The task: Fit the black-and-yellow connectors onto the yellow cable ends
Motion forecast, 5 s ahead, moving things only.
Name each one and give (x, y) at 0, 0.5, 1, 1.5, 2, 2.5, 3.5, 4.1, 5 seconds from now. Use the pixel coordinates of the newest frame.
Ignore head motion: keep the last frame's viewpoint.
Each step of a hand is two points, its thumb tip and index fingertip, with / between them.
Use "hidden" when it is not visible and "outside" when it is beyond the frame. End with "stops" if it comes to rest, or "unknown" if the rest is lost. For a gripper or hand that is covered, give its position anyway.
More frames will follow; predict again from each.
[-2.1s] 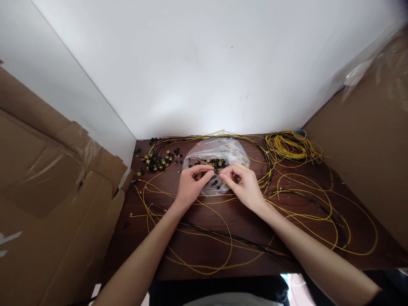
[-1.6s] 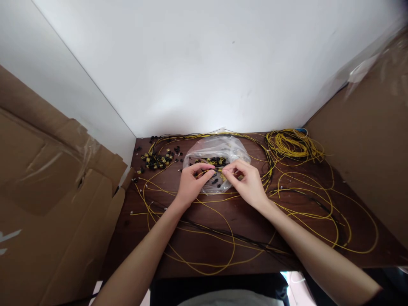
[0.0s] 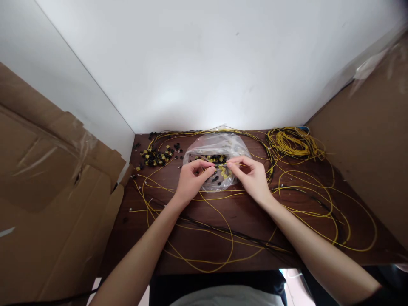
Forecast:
right hand: (229, 164)/(227, 165) (225, 169)/(223, 170) (228, 164)/(227, 163) (224, 169)/(222, 171) (225, 168)/(224, 168) (223, 170)/(222, 169) (225, 166)/(225, 167) stops

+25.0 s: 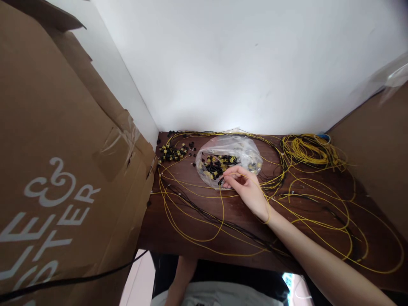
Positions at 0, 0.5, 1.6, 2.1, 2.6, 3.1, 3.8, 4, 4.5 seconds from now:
thin yellow cable: (223, 175) (227, 173) (242, 161) (246, 153) (246, 155) (242, 164) (244, 162) (241, 164) (245, 162)
small black connector: hidden hidden (236, 162) (231, 158) (229, 158) (238, 163) (238, 162) (237, 162) (241, 161)
left hand: (203, 245)/(212, 248) (241, 256)/(248, 285) (238, 166)/(239, 164) (232, 160)/(232, 157) (229, 160)/(230, 157) (236, 165)/(239, 162) (236, 165)/(236, 162) (237, 165)/(238, 163) (239, 165)/(240, 161)
right hand: (223, 176)/(225, 176) (229, 173)/(228, 172) (243, 160)/(244, 159) (254, 156)/(253, 150) (253, 157)/(254, 152) (241, 165)/(239, 164) (245, 162)/(241, 159) (241, 165)/(238, 164) (247, 161)/(245, 160)

